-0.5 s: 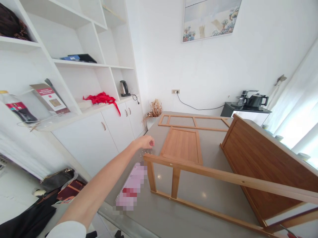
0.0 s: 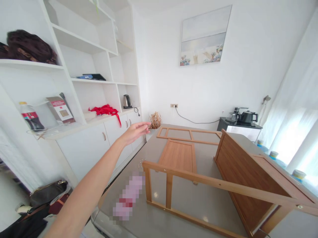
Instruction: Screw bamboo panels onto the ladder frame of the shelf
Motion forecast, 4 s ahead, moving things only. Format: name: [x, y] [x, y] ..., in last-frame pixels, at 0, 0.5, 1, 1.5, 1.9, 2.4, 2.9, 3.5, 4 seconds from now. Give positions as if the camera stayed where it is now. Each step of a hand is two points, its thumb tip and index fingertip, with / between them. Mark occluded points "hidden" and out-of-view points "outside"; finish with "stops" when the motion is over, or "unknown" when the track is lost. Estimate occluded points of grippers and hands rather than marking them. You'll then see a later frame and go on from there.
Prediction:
small metal screw: [149, 128] outside outside outside outside outside outside hidden hidden
left hand: [148, 128]/[151, 126] [200, 234]/outside [254, 232]/[257, 232] outside outside outside [247, 231]/[241, 226] unknown

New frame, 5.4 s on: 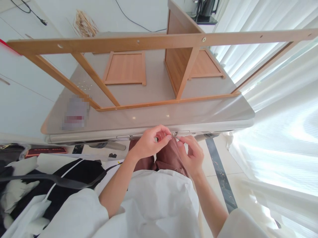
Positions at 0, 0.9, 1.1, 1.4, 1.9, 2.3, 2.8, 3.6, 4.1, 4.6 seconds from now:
small metal hex key: [178, 139] [176, 130] [179, 125] [183, 121] [186, 112] [183, 111] [182, 111] [183, 107] stops
small metal screw: [173, 137] [172, 129] [175, 123] [180, 117] [185, 108] [181, 108] [181, 109] [181, 102] stops
left hand: [171, 138]/[169, 137] [169, 127]/[169, 129] [172, 120]/[172, 123] [178, 112]/[178, 116] [181, 103]/[181, 109] [181, 103]/[181, 106] [183, 105]/[176, 106] [180, 106]/[183, 106] stops
right hand: [179, 144]/[177, 139] [179, 135]/[177, 132] [182, 131]/[179, 128] [185, 126]/[182, 123] [194, 117]/[187, 112] [192, 115]/[183, 112] [189, 115]/[182, 114] [189, 108]/[183, 110] stops

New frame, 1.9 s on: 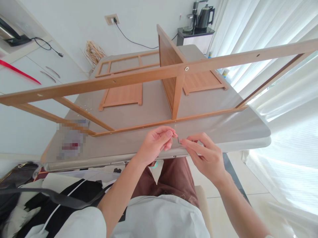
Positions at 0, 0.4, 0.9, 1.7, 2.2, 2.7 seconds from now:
small metal hex key: [179, 141] [176, 139] [177, 135] [179, 128] stops
small metal screw: [177, 136] [174, 135] [176, 134] [177, 123] stops
left hand: [172, 132]/[174, 136] [173, 130]/[175, 131] [177, 130]/[171, 129] [176, 128]/[180, 127] stops
right hand: [189, 146]/[180, 143] [187, 142]/[176, 141] [185, 140]/[177, 139] [186, 130]/[180, 131] stops

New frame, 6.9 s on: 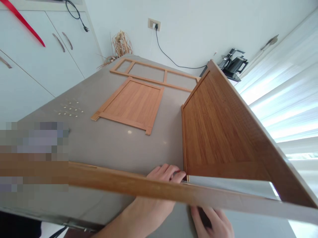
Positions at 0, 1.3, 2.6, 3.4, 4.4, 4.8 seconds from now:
left hand: [178, 185]/[185, 177] [185, 190]/[185, 174] [188, 194]/[188, 171] [187, 193]/[188, 171] stops
right hand: [193, 206]/[189, 200] [199, 209]/[191, 200] [198, 210]/[191, 201] [197, 210]/[195, 202] [196, 209]/[191, 200] [197, 209]/[194, 201]

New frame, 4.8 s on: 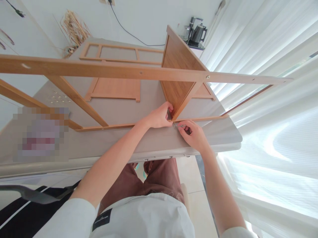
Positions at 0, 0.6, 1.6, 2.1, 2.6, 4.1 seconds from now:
left hand: [172, 124]/[172, 112] [174, 125]/[172, 112] [169, 125]/[170, 121] [172, 123]/[174, 124] stops
right hand: [181, 128]/[179, 127] [181, 128]/[181, 128] [182, 129]/[179, 128] [181, 129]/[179, 127] [181, 128]/[179, 127] [185, 125]/[185, 125]

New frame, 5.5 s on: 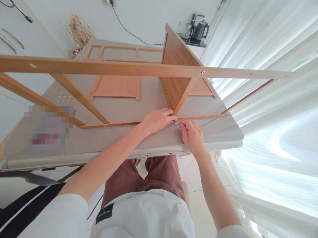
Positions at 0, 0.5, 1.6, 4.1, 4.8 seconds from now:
left hand: [173, 121]/[174, 122] [174, 122]/[174, 122] [174, 122]/[176, 122] [168, 123]/[167, 121] [172, 120]/[170, 112]

